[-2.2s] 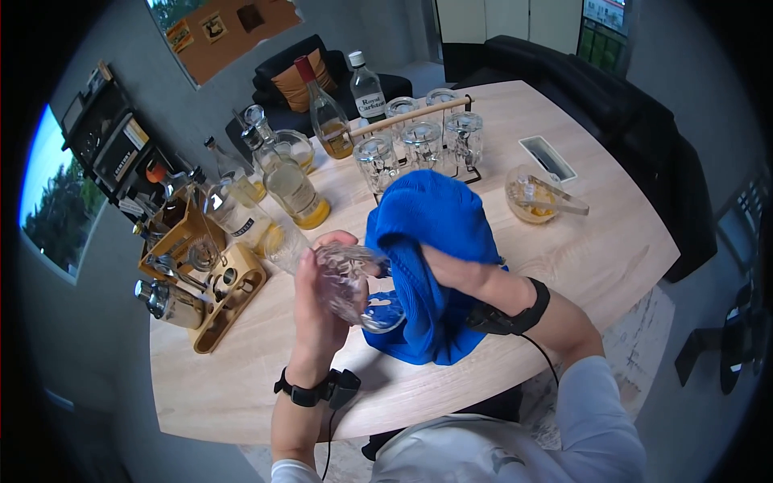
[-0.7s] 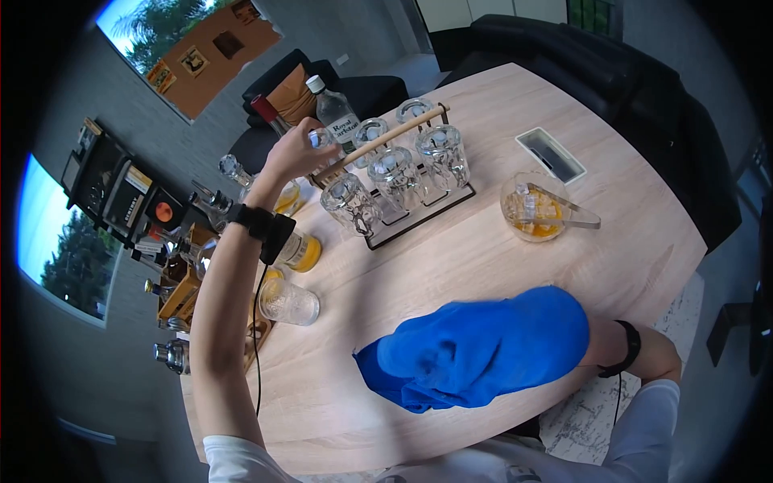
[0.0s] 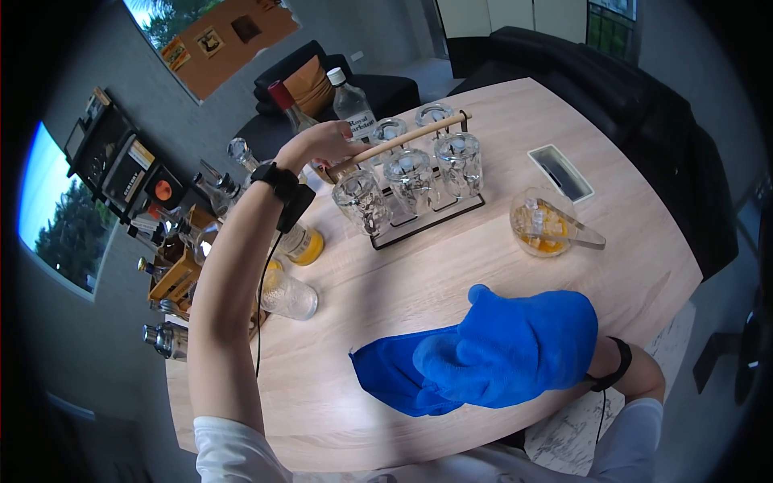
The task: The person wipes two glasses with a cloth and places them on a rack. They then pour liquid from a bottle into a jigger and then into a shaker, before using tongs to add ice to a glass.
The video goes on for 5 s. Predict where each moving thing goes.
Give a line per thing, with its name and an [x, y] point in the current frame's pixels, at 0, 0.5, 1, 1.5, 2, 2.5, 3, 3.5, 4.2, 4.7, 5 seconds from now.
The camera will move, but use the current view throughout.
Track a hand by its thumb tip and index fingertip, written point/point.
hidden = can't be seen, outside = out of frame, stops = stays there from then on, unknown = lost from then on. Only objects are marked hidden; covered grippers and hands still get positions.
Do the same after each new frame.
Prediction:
blue cloth: [495, 350] [491, 343] [547, 296] [600, 281] [617, 280] [630, 281] [640, 285] [648, 289] [605, 234] [516, 280] [458, 329]
clear drinking glass: [390, 136] [390, 136] [390, 136] [390, 136] [390, 136] [390, 136] [390, 136] [390, 136] [377, 111] [253, 180] [272, 356]
left hand: [375, 150]/[346, 141] [363, 130]/[345, 138] [368, 142]/[352, 144] [361, 142]/[349, 149] [358, 113]/[335, 128] [315, 99]/[326, 124] [364, 121]/[344, 99] [381, 154]/[408, 114] [370, 119]/[375, 83] [190, 209]/[228, 176] [236, 405]/[227, 346]
right hand: [444, 370]/[437, 344] [456, 375]/[432, 341] [486, 302]/[479, 245] [512, 287]/[512, 232] [518, 294]/[521, 240] [524, 302]/[527, 248] [536, 301]/[542, 248] [542, 303]/[548, 249] [529, 300]/[530, 243] [448, 328]/[431, 264] [420, 363]/[392, 304]

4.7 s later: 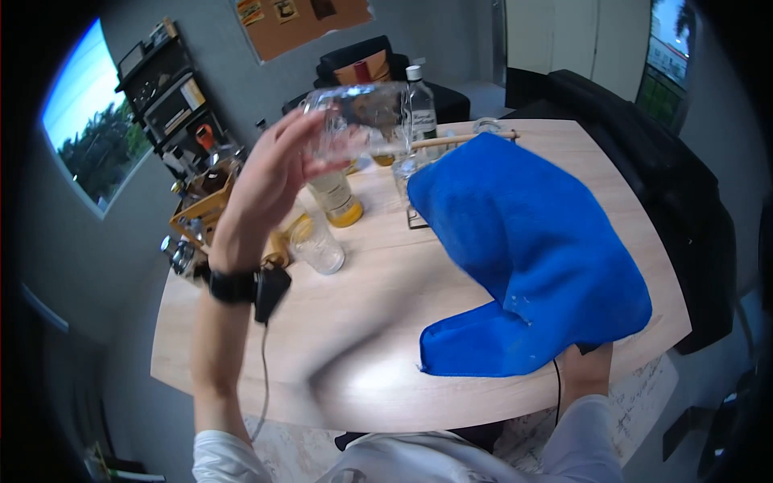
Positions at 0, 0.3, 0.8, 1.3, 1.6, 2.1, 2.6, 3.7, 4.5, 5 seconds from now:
blue cloth: [537, 254] [487, 280] [460, 295] [452, 285] [429, 309] [422, 324] [399, 331] [420, 359] [410, 355] [414, 351]
clear drinking glass: [356, 121] [321, 266] [346, 296] [339, 300] [340, 299] [369, 316] [361, 289] [354, 339] stops
left hand: [311, 117]/[339, 110] [276, 295]/[280, 248] [333, 346]/[294, 286] [321, 343]/[286, 288] [322, 340]/[287, 286] [359, 364]/[327, 292] [311, 316]/[315, 265] [302, 325]/[325, 291] [298, 337]/[319, 292] [335, 390]/[302, 296]
right hand: [475, 283]/[475, 227] [447, 306]/[438, 248] [437, 318]/[428, 262] [434, 293]/[429, 247] [409, 328]/[386, 286] [399, 354]/[368, 328] [363, 340]/[331, 311] [390, 377]/[364, 368] [383, 383]/[356, 373] [383, 340]/[365, 330]

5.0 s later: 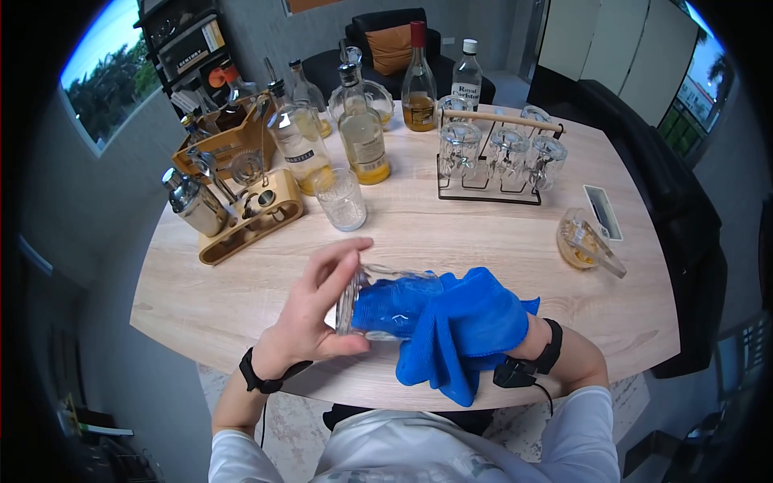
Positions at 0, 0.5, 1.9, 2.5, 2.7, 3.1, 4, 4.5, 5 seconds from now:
blue cloth: [459, 324] [453, 335] [461, 315] [474, 293] [469, 295] [483, 289] [472, 287] [480, 286] [473, 290]
clear drinking glass: [389, 303] [386, 300] [419, 242] [427, 225] [425, 230] [441, 218] [429, 228] stops
left hand: [376, 362]/[357, 247] [364, 320]/[360, 253] [399, 235]/[399, 174] [397, 225]/[394, 154] [398, 238]/[396, 172] [386, 217]/[397, 174] [394, 202]/[394, 186] [403, 241]/[409, 166] [402, 244]/[416, 168]
right hand: [429, 308]/[404, 295] [415, 360]/[385, 349] [415, 314]/[387, 283] [432, 278]/[402, 244] [433, 281]/[403, 249] [453, 275]/[419, 260] [440, 281]/[414, 265] [455, 256]/[424, 244] [444, 263]/[416, 248]

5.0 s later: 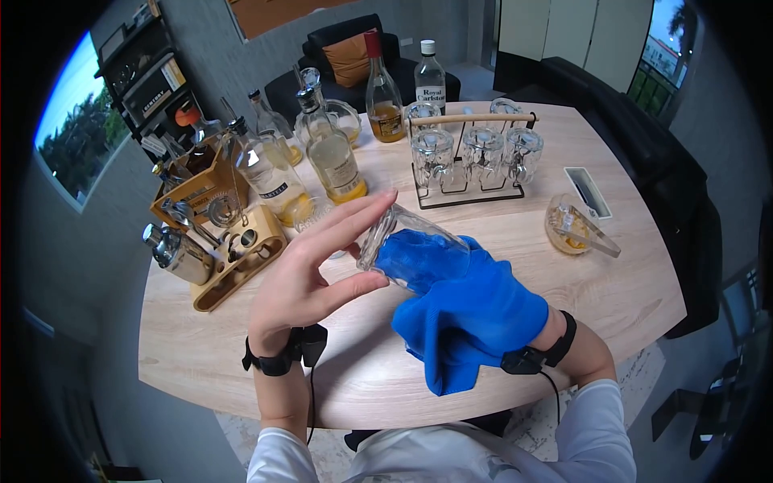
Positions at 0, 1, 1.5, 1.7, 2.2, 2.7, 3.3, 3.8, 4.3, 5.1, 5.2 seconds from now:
clear drinking glass: [414, 250] [414, 251] [417, 255] [414, 257] [409, 258] [408, 258] [410, 259] [410, 269] [412, 268] [409, 277] [408, 276]
left hand: [388, 278]/[388, 197] [376, 263]/[369, 199] [375, 277]/[378, 186] [370, 255]/[370, 214] [371, 276]/[367, 202] [368, 289]/[372, 197] [370, 286]/[373, 190] [375, 306]/[385, 208] [380, 290]/[380, 228] [375, 318]/[384, 221] [374, 323]/[386, 218]
right hand: [433, 290]/[403, 276] [440, 296]/[405, 279] [439, 295]/[402, 276] [432, 306]/[399, 288] [427, 314]/[390, 282] [429, 331]/[391, 288] [429, 336]/[392, 301] [426, 322]/[392, 289] [430, 345]/[400, 312] [429, 348]/[393, 316] [422, 333]/[388, 300]

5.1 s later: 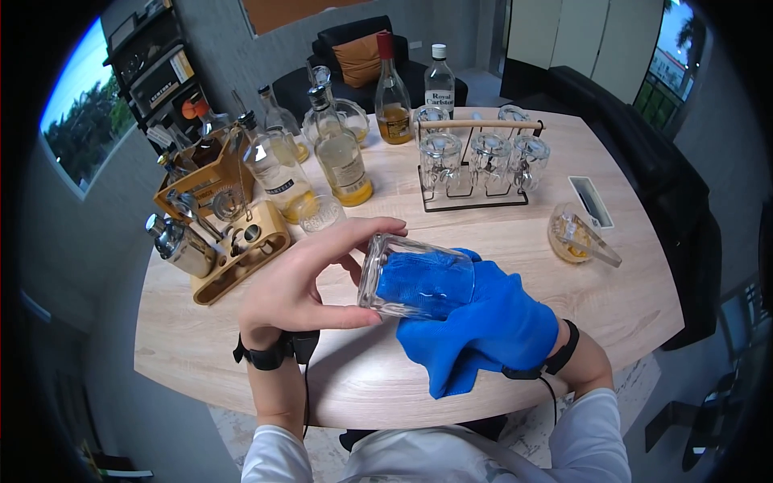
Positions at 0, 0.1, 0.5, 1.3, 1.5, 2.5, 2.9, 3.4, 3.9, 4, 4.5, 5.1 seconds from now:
blue cloth: [476, 318] [475, 318] [480, 306] [479, 283] [478, 287] [483, 299] [486, 294] [471, 292] [484, 296] [495, 307] [494, 341] [485, 355]
clear drinking glass: [417, 278] [416, 277] [388, 247] [416, 268] [402, 260] [409, 273] [426, 267] [399, 260] [422, 270] [426, 283] [425, 333] [396, 351]
left hand: [381, 317]/[394, 221] [380, 322]/[396, 219] [364, 254]/[360, 196] [441, 278]/[410, 234] [408, 255]/[391, 227] [381, 245]/[385, 227] [443, 267]/[418, 238] [376, 226]/[378, 222] [441, 285]/[418, 240] [438, 301]/[426, 251] [435, 352]/[428, 288] [360, 389]/[333, 230]
right hand: [433, 349]/[398, 316] [427, 334]/[394, 299] [441, 328]/[404, 269] [420, 306]/[424, 217] [413, 314]/[423, 217] [415, 337]/[414, 230] [411, 314]/[423, 213] [411, 312]/[412, 224] [414, 320]/[429, 257] [427, 339]/[436, 293] [440, 379]/[425, 329] [430, 407]/[410, 302]

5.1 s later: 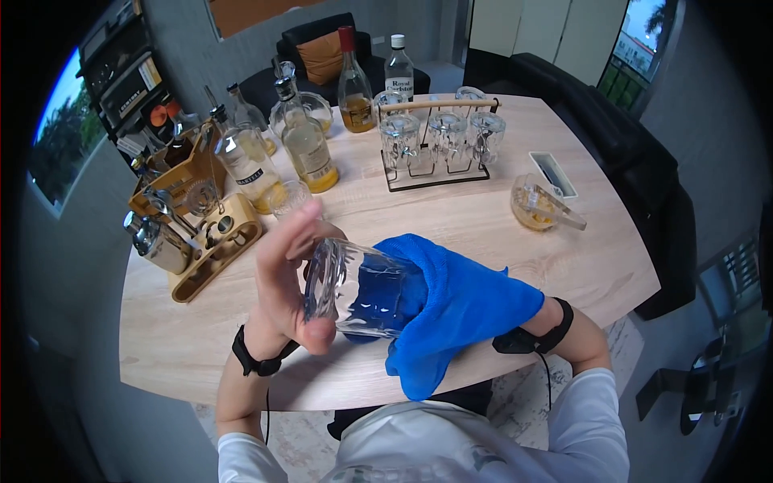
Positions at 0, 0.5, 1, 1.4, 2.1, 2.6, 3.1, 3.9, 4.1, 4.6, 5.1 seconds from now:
blue cloth: [453, 302] [462, 288] [458, 284] [449, 288] [440, 292] [447, 292] [444, 304] [457, 303] [453, 298] [442, 297] [449, 296]
clear drinking glass: [362, 290] [382, 268] [379, 270] [377, 271] [362, 275] [358, 274] [362, 296] [382, 295] [376, 289] [365, 290] [363, 284]
left hand: [331, 327]/[301, 186] [361, 262]/[361, 226] [383, 280]/[362, 225] [385, 282]/[369, 232] [374, 280]/[356, 236] [331, 266]/[332, 242] [361, 313]/[343, 251] [403, 314]/[375, 258] [400, 309]/[376, 250] [379, 309]/[351, 250] [349, 300]/[331, 245]
right hand: [404, 356]/[377, 260] [402, 308]/[401, 233] [387, 318]/[386, 245] [385, 319]/[386, 268] [382, 317]/[376, 266] [383, 323]/[376, 276] [392, 331]/[388, 288] [406, 343]/[404, 285] [393, 343]/[389, 272] [388, 333]/[378, 263] [396, 317]/[402, 280]

